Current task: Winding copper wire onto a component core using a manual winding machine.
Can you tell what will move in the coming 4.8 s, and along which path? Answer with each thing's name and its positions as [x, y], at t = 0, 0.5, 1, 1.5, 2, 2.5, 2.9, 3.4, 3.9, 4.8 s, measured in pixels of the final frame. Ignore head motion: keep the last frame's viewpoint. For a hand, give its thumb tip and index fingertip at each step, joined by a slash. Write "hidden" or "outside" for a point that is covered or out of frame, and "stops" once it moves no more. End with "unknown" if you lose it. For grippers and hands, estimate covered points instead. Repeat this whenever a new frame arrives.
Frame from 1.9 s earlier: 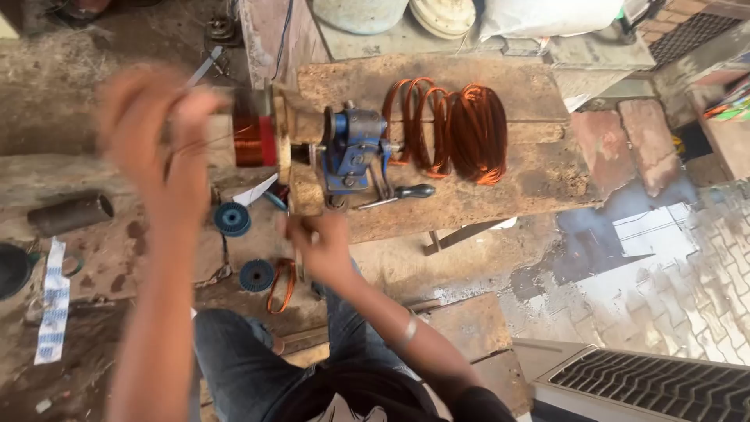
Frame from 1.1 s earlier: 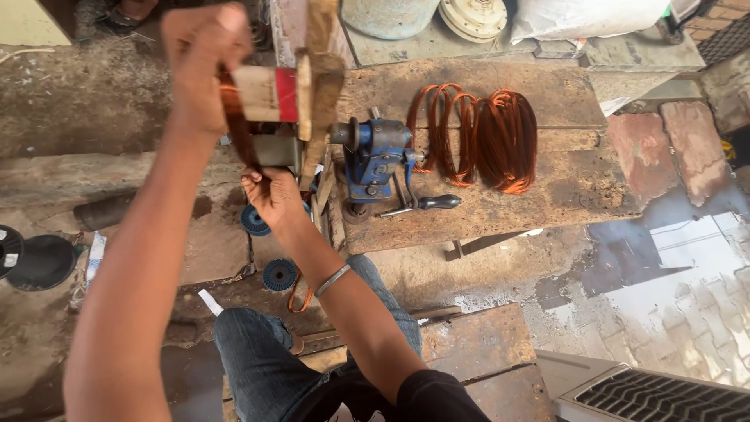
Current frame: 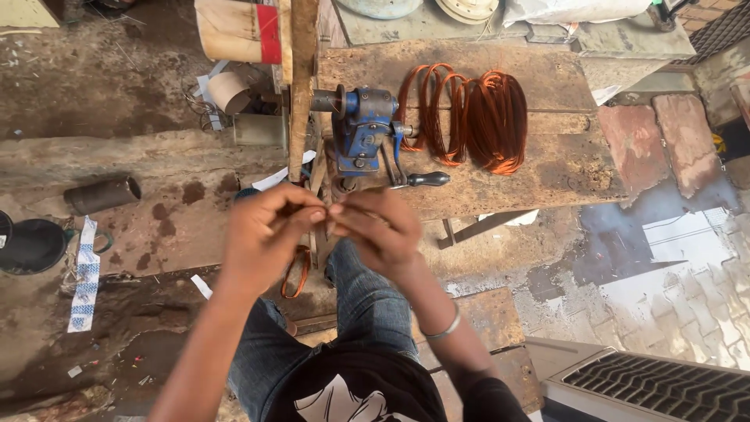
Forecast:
copper wire coil: [320, 229] [323, 220] [323, 227] [316, 238] [326, 222] [315, 233] [302, 209] [436, 130] [552, 60] hidden
blue crank with black handle: [427, 179] [427, 179] [427, 179] [427, 179] [427, 179] [427, 179] [427, 179] [427, 179] [427, 179] [413, 169]
left hand: [324, 218]/[326, 211] [319, 198]/[315, 198] [320, 209]/[325, 202] [300, 200]/[316, 192] [314, 212]/[326, 206] [307, 210]/[309, 212] [230, 195]/[219, 195] [124, 123]/[151, 137] [211, 136]/[221, 134] [276, 237]/[295, 249]
right hand: [325, 225]/[344, 217] [329, 188]/[335, 197] [347, 187]/[349, 190] [341, 204]/[324, 195] [336, 186]/[335, 204] [329, 212]/[333, 221] [353, 241]/[359, 249] [490, 231]/[491, 247] [528, 112]/[528, 110] [402, 174]/[404, 154]

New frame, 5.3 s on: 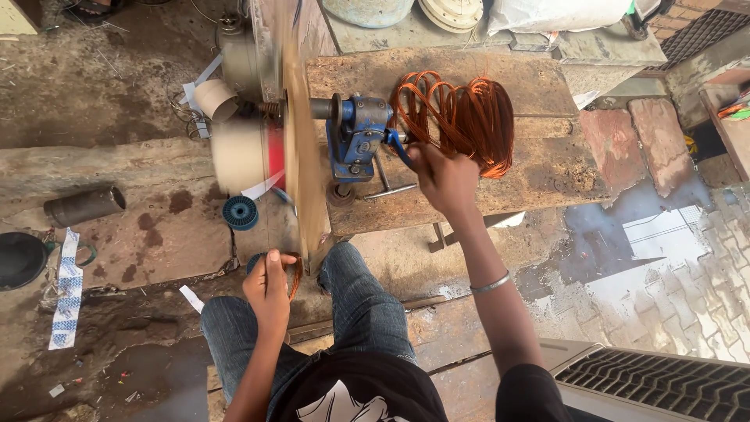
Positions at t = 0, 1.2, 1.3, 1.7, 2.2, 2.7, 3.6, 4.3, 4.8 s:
copper wire coil: hidden [252, 98] [252, 98] [252, 113] [254, 121] [257, 117] [256, 92] [256, 97] [252, 90]
blue crank with black handle: [417, 164] [402, 92] [399, 100] [391, 155] [417, 192] [436, 124] [389, 157] [432, 173] [422, 80]
wooden winding arm with two cylindrical formers: [299, 129] [291, 108] [292, 107] [299, 112] [299, 117] [305, 112] [296, 113] [295, 114] [292, 102]
left hand: [275, 256]/[293, 261] [278, 260]/[295, 277] [277, 260]/[296, 277] [278, 261]/[296, 278] [279, 263]/[297, 281] [278, 266]/[297, 283] stops
right hand: [414, 150]/[413, 152] [400, 85]/[399, 68] [396, 97]/[395, 79] [388, 149]/[392, 142] [418, 192]/[416, 191] [451, 89]/[446, 92] [374, 161]/[397, 151] [433, 145]/[444, 158] [412, 89]/[430, 56]

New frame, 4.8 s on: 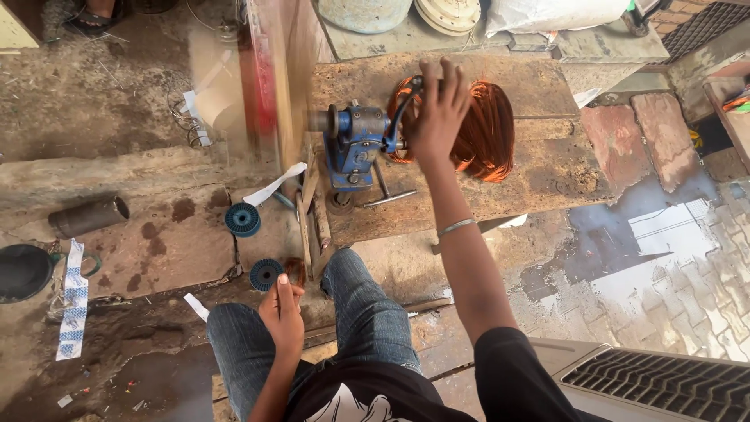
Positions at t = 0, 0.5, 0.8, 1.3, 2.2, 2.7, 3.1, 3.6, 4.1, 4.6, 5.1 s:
copper wire coil: [251, 100] [257, 135] [253, 111] [255, 105] [254, 118] [252, 114] [249, 92] [252, 111] [258, 133] [248, 111] [256, 115]
blue crank with black handle: [418, 86] [388, 157] [394, 194] [432, 164] [392, 153] [412, 197] [433, 144] [405, 86] [390, 158] [399, 195] [428, 157]
wooden winding arm with two cylindrical formers: [291, 111] [297, 128] [295, 125] [296, 120] [297, 125] [294, 122] [290, 111] [293, 121] [297, 133] [289, 124] [296, 122]
left hand: [284, 278]/[302, 294] [283, 277]/[300, 293] [283, 274]/[300, 291] [285, 278]/[302, 295] [282, 280]/[297, 300] [283, 276]/[299, 298] [282, 278]/[295, 303] [281, 272]/[286, 304] [279, 271]/[289, 299] [278, 269]/[291, 297] [283, 273]/[295, 299]
right hand: [410, 93]/[426, 60] [378, 158]/[394, 125] [386, 193]/[402, 184] [426, 133]/[441, 137] [379, 157]/[394, 125] [412, 194]/[412, 192] [440, 114]/[438, 122] [400, 107]/[411, 65] [380, 149]/[396, 124] [398, 193]/[403, 192] [441, 133]/[443, 133]

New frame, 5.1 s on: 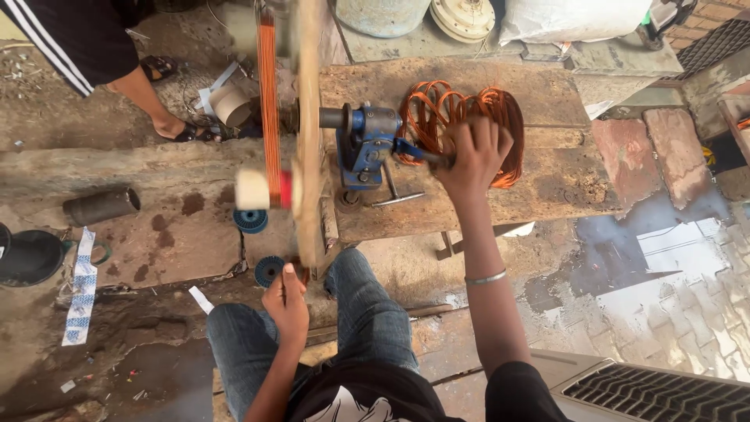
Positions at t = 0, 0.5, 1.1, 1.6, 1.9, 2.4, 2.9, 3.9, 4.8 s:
copper wire coil: [270, 111] [268, 103] [265, 110] [265, 100] [272, 112] [268, 122] [266, 114] [265, 105] [267, 94]
blue crank with black handle: [437, 161] [424, 88] [397, 172] [424, 200] [440, 164] [421, 92] [394, 169] [431, 121] [396, 187]
right hand: [450, 137]/[453, 138] [427, 111]/[435, 61] [403, 177]/[402, 148] [429, 195]/[429, 198] [459, 130]/[460, 132] [410, 118]/[429, 72] [385, 168]/[402, 145] [433, 91]/[450, 79] [387, 190]/[407, 167]

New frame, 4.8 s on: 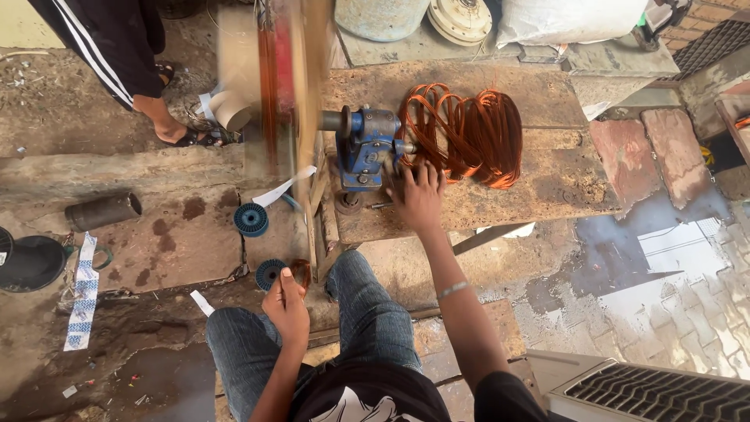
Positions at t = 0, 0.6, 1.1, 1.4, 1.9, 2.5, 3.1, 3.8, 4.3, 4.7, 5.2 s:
copper wire coil: [268, 94] [267, 104] [269, 108] [271, 105] [269, 115] [270, 109] [270, 104] [272, 106] [275, 114] [271, 108] [272, 120]
blue crank with black handle: [397, 185] [440, 166] [425, 86] [407, 124] [407, 192] [440, 137] [411, 113] [421, 197] [441, 136] [420, 92] [396, 174]
right hand: [388, 189]/[407, 165] [440, 143]/[454, 149] [412, 113]/[434, 66] [395, 154]/[409, 101] [411, 196]/[410, 187] [437, 107]/[448, 98] [421, 142]/[410, 87] [421, 193]/[420, 192] [437, 104]/[459, 92] [410, 129]/[426, 73] [386, 170]/[402, 155]

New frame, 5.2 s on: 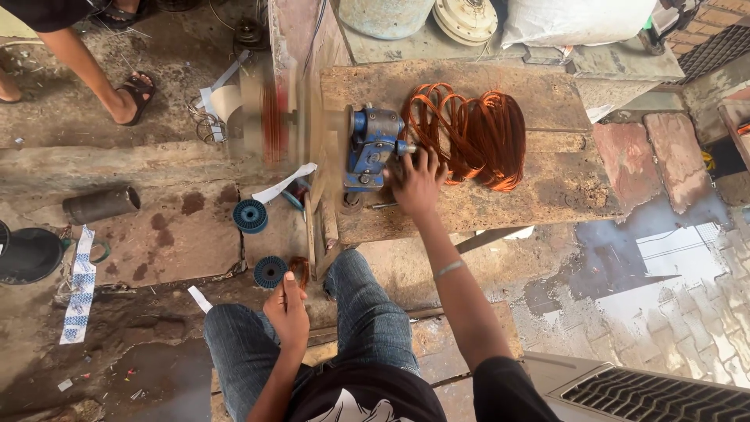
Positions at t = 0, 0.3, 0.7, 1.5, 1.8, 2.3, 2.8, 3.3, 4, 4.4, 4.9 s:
copper wire coil: [272, 120] [277, 133] [272, 104] [272, 126] [269, 118] [271, 111] [268, 100] [275, 120] [273, 107] [276, 119] [275, 140]
blue crank with black handle: [397, 175] [420, 203] [442, 172] [407, 124] [395, 182] [439, 196] [437, 95] [408, 128] [422, 177] [422, 177] hidden
wooden winding arm with two cylindrical formers: [308, 121] [316, 128] [311, 116] [311, 128] [309, 123] [310, 120] [309, 117] [315, 124] [313, 119] [314, 125] [314, 139]
left hand: [290, 276]/[303, 299] [289, 276]/[301, 301] [289, 278]/[302, 302] [289, 280]/[302, 303] [290, 278]/[303, 301] [288, 277]/[301, 301] [289, 275]/[302, 300] [283, 260]/[297, 291] [271, 217]/[279, 254] [282, 239]/[289, 276] [290, 153]/[295, 114]
right hand: [387, 171]/[403, 155] [418, 193]/[418, 195] [444, 138]/[455, 147] [396, 153]/[413, 98] [384, 186]/[404, 158] [445, 178]/[442, 184] [421, 84]/[457, 49] [388, 155]/[412, 107] [355, 204]/[364, 181] [374, 201]/[375, 160] [341, 151]/[342, 140]

